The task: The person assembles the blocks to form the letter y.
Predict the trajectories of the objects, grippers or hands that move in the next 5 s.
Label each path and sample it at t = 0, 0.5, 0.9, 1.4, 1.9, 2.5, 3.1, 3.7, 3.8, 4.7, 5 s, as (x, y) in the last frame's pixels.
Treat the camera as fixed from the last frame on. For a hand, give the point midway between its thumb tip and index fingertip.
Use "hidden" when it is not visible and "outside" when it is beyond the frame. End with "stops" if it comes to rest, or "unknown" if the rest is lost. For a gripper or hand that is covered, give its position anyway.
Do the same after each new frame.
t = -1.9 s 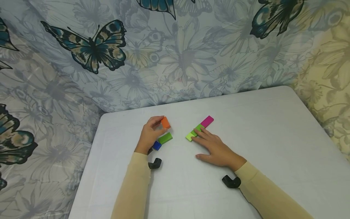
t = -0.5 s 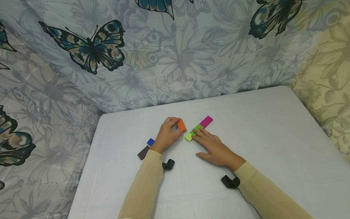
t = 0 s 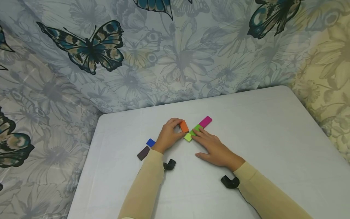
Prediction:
left hand: (189, 127) (189, 127) (190, 127) (188, 126) (171, 117) (157, 120) (155, 125) (168, 132) stops

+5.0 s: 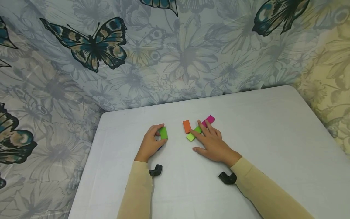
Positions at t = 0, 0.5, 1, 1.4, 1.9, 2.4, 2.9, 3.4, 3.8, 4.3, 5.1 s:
green block: (164, 133) (163, 132) (162, 131) (162, 130) (162, 129) (163, 128) (167, 124) (172, 119) (175, 117) (180, 114) (182, 115)
left hand: (170, 132) (169, 131) (168, 130) (168, 129) (168, 128) (169, 127) (172, 123) (177, 119) (180, 116) (185, 113) (189, 112)

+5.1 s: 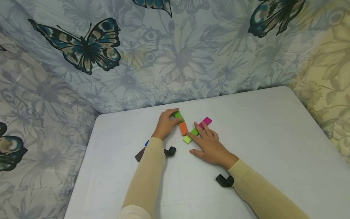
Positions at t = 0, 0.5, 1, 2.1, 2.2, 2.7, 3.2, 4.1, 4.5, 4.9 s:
blue block: (147, 143) (147, 143) (147, 143) (147, 143) (147, 143) (147, 143) (147, 143) (147, 143) (147, 143) (141, 167)
left hand: (186, 114) (186, 115) (186, 115) (170, 110) (167, 110) (150, 110) (137, 117) (140, 132) (153, 138) (157, 142)

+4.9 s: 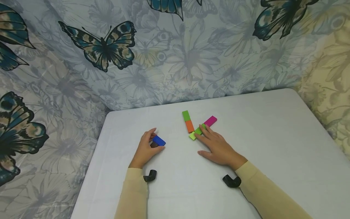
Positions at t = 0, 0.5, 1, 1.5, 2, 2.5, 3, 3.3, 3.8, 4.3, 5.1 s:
blue block: (159, 141) (160, 140) (161, 140) (160, 140) (158, 136) (155, 134) (156, 132) (165, 134) (176, 139) (180, 141) (182, 143)
left hand: (165, 138) (167, 140) (165, 140) (165, 140) (163, 137) (160, 135) (162, 133) (170, 135) (181, 139) (186, 141) (182, 142)

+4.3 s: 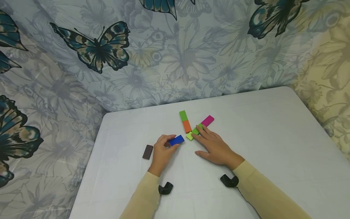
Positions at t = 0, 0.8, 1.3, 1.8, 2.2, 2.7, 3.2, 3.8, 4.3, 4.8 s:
blue block: (177, 141) (179, 144) (182, 143) stops
left hand: (183, 141) (179, 142) (182, 143) (183, 144) (184, 144) (184, 144) (183, 144) (174, 136) (162, 132) (144, 129)

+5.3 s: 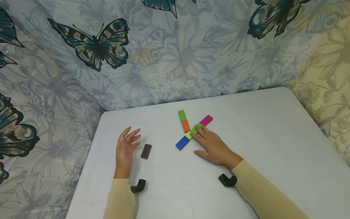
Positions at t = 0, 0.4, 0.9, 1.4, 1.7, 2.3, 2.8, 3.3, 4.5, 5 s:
dark brown block: (146, 151) (146, 151) (146, 151) (146, 151) (146, 151) (143, 148) (140, 144) (141, 144) (154, 145) (163, 150)
left hand: (131, 132) (133, 136) (142, 140) (150, 144) (151, 146) (150, 146) (147, 144) (147, 144) (160, 145) (170, 148)

